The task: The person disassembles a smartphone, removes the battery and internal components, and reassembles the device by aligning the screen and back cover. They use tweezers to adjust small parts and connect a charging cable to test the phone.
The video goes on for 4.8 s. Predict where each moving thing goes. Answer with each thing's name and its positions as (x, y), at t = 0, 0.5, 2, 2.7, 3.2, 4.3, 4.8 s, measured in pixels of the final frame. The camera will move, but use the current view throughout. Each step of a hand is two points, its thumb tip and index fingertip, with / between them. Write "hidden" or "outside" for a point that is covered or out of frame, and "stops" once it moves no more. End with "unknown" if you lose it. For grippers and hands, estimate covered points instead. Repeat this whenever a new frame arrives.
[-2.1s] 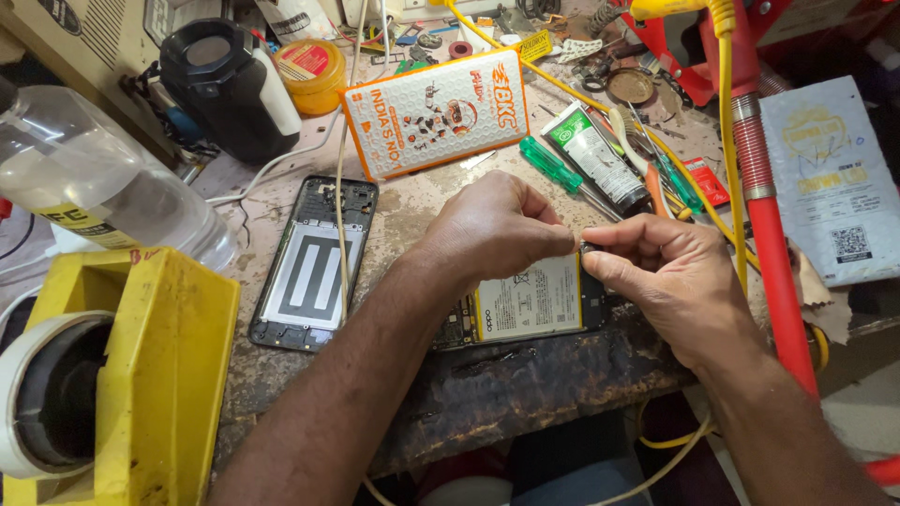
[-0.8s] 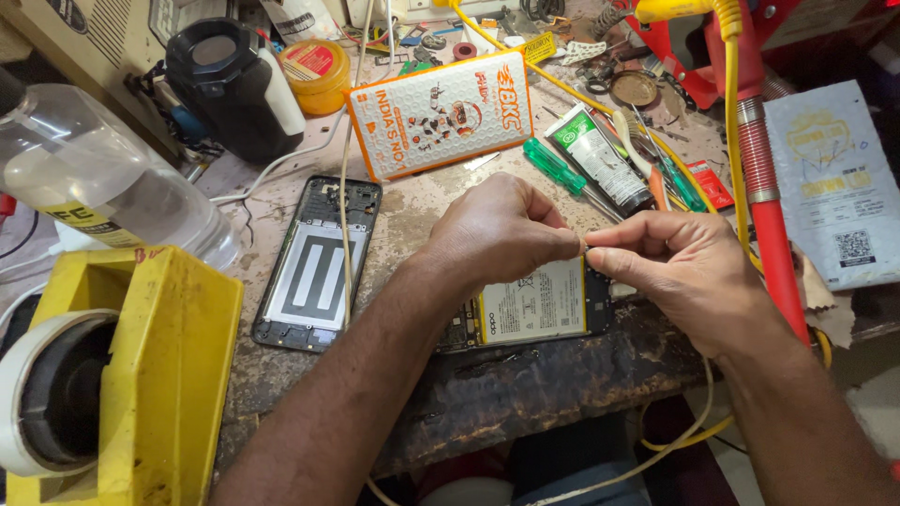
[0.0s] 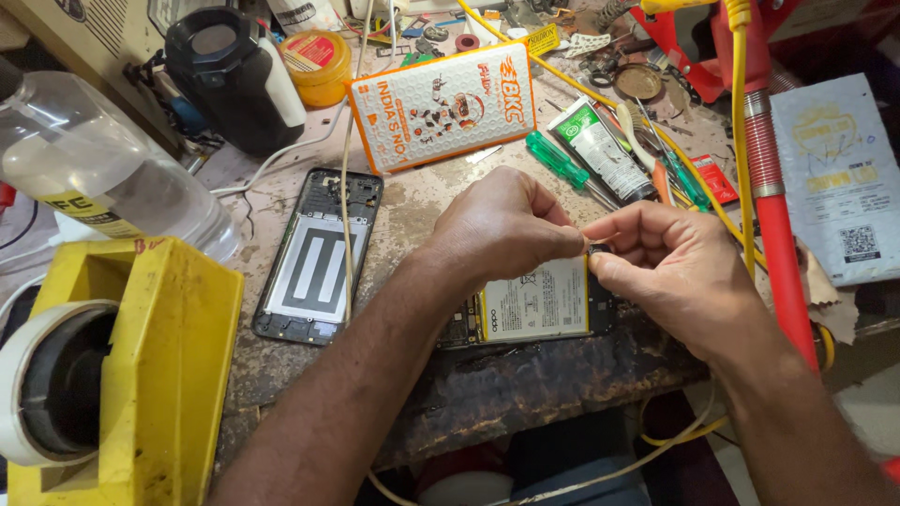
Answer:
white charging cable: (706, 410) (706, 410) (706, 410) (706, 410) (706, 410) (706, 410) (644, 321)
left hand: (578, 245)/(561, 250) (576, 245)/(561, 249) (584, 249)/(562, 252) (582, 250)/(564, 253) (576, 251)/(564, 253) (570, 254)/(561, 252) (579, 288)/(585, 252)
right hand: (594, 263)/(584, 238) (594, 271)/(585, 240) (597, 278)/(584, 228) (598, 278)/(584, 234) (597, 267)/(587, 252) (634, 281)/(619, 241) (632, 324)/(636, 301)

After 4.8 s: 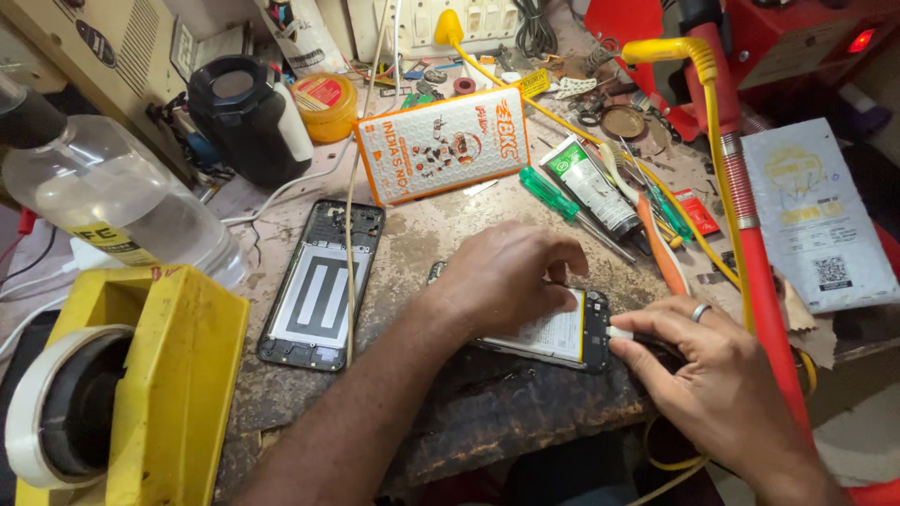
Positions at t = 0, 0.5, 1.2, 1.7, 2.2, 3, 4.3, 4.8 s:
opened smartphone with battery: (532, 333) (511, 313) stops
black phone inner frame: (322, 285) (322, 285) (322, 285) (322, 285) (355, 239) (436, 184) (413, 358) (389, 332)
orange and white toothbrush: (645, 214) (645, 214) (645, 214) (652, 189) (643, 198) (540, 127) (452, 268) (480, 249)
orange and white BKC package: (443, 145) (443, 145) (426, 167) (463, 196) stops
white charging cable: (626, 335) (623, 367) stops
left hand: (568, 308)/(573, 275) (452, 372)/(393, 343) (284, 379)/(251, 336) (371, 305)/(275, 297) (385, 300)/(273, 249) (412, 310)/(265, 237) (402, 319)/(409, 261) (373, 296)/(383, 250)
right hand: (618, 341)/(622, 319) (575, 341)/(573, 309) (449, 168)/(448, 146) (650, 227)/(650, 201) (648, 242)/(663, 184) (493, 173)/(516, 153) (498, 292)/(470, 271) (527, 287)/(506, 257)

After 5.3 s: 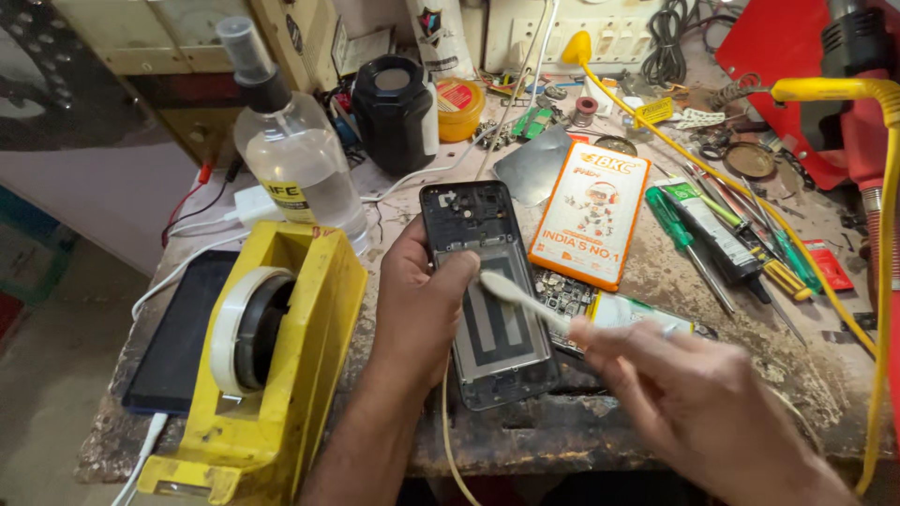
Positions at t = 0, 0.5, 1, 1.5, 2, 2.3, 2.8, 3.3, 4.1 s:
black phone inner frame: (488, 295) (451, 254) (450, 256) (459, 243) (448, 233) (441, 224) (555, 143) (578, 150) (585, 158)
orange and white toothbrush: (560, 325) (564, 399) (617, 316) (727, 216) (753, 242) hidden hidden hidden hidden
orange and white BKC package: (591, 215) (591, 215) (591, 215) (591, 215) (590, 192) (598, 170) (620, 147) stops
left hand: (474, 254)/(478, 221) (423, 235)/(406, 195) (423, 233)/(403, 198) (444, 233)/(427, 198) (437, 232)/(411, 202) (435, 235)/(403, 199) (616, 182)/(500, 123) (636, 198)/(564, 99) (569, 161)/(588, 135)
right hand: (599, 340)/(581, 309) (601, 413)/(580, 379) (654, 356)/(643, 325) (742, 245)/(738, 216) (588, 247)/(587, 219) (594, 205)/(598, 169) (628, 211)/(614, 175) (645, 250)/(624, 198) (622, 248)/(610, 197)

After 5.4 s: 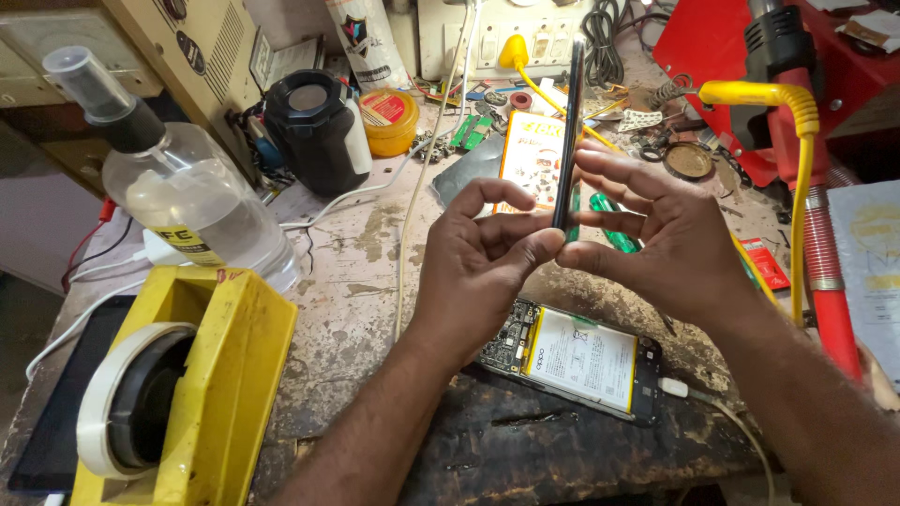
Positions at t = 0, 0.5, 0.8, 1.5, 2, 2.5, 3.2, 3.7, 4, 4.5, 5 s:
opened smartphone with battery: (567, 358) (567, 358) (567, 358) (567, 358) (567, 358) (567, 358) (567, 358) (567, 358) (567, 384) (529, 337) (454, 294)
black phone inner frame: (568, 138) (573, 138) (593, 133) (550, 139) (513, 119) (531, 154) (557, 266) (567, 373) (570, 373) (532, 329) (458, 285)
phone back cover: (575, 138) (578, 138) (606, 133) (647, 140) (617, 170) (590, 221) stops
white charging cable: (721, 409) (721, 409) (721, 409) (721, 409) (721, 409) (721, 409) (721, 409) (721, 409) (691, 398) (641, 380) (593, 363)
left hand: (553, 241)/(530, 206) (558, 240)/(530, 204) (571, 245)/(548, 209) (491, 211)/(473, 172) (480, 207)/(460, 168) (503, 203)/(503, 183) (477, 237)/(457, 211) (462, 340)/(446, 290) (468, 359)/(450, 299) (558, 354)/(567, 341) (477, 299)/(475, 282)
right hand: (570, 255)/(578, 162) (574, 255)/(583, 150) (587, 225)/(614, 146) (675, 192)/(664, 96) (636, 183)/(648, 121) (593, 224)/(575, 173) (595, 348)/(600, 231) (620, 446)/(616, 312) (619, 449)/(617, 308) (567, 412)/(642, 278) (558, 363)/(569, 333)

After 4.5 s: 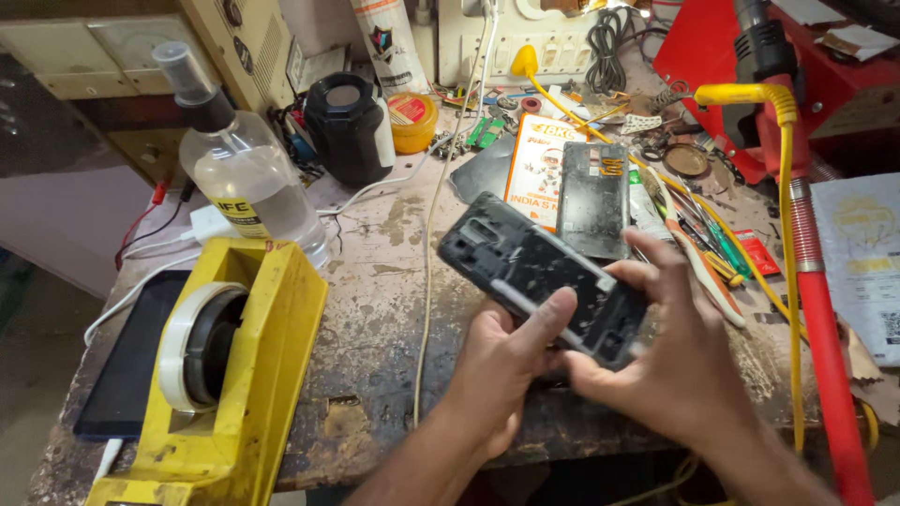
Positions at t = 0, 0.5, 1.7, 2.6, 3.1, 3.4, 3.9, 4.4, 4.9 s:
opened smartphone with battery: (541, 288) (475, 251) (508, 280) (527, 281) (552, 267) (557, 239) (550, 219) (524, 218) (522, 223)
black phone inner frame: (544, 281) (478, 244) (518, 273) (526, 276) (553, 264) (558, 235) (549, 218) (523, 217) (520, 222)
white charging cable: (636, 326) (597, 312) hidden (616, 333) stops
left hand: (567, 296)/(574, 292) (496, 255)/(493, 243) (535, 281)/(523, 286) (506, 238)/(537, 253) (557, 246)/(539, 219) (550, 241)/(541, 215) (514, 215)/(526, 187) (486, 184)/(498, 167) (478, 192)/(487, 175)
right hand: (575, 355)/(640, 235) (567, 313)/(576, 288) (542, 365)/(550, 266) (555, 356)/(564, 267) (628, 216)/(592, 203) (638, 178)/(611, 167) (599, 191)/(582, 170) (539, 201)/(533, 174) (578, 199)/(574, 175)

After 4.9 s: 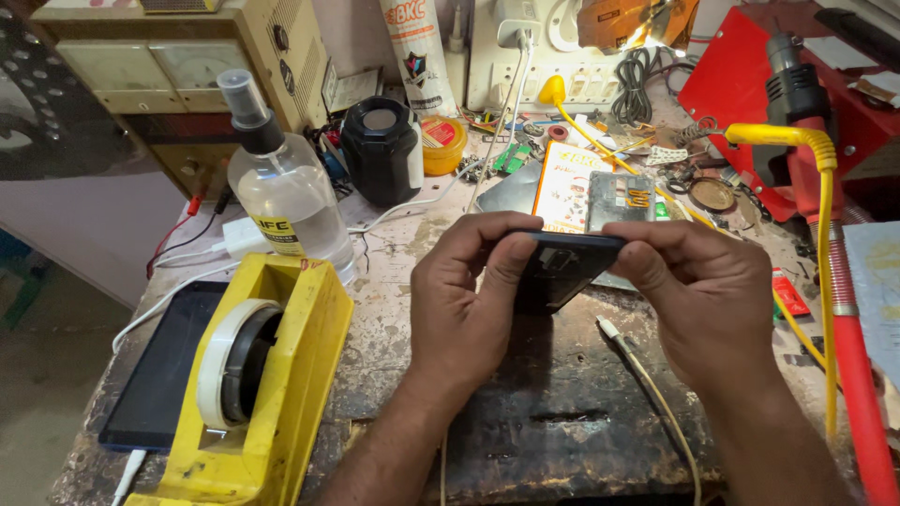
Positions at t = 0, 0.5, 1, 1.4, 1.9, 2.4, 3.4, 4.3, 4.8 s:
opened smartphone with battery: (562, 267) (556, 265) (561, 249) (572, 289) (531, 291) (539, 298) (530, 297) (558, 303) (562, 294)
black phone inner frame: (562, 267) (556, 265) (561, 249) (576, 289) (550, 287) (566, 291) (658, 273) (575, 302) (586, 289)
left hand: (528, 239)/(534, 221) (518, 233)/(535, 218) (560, 263)/(540, 199) (569, 266)/(586, 227) (518, 259)/(550, 225) (519, 264)/(542, 227) (496, 258)/(515, 223) (559, 285)/(549, 225) (567, 288)/(543, 214)
right hand: (621, 248)/(615, 222) (614, 234)/(602, 217) (629, 214)/(616, 195) (635, 200)/(608, 202) (545, 298)/(572, 213) (558, 301)/(574, 207) (708, 243)/(616, 226) (569, 319)/(580, 205) (566, 304)/(578, 211)

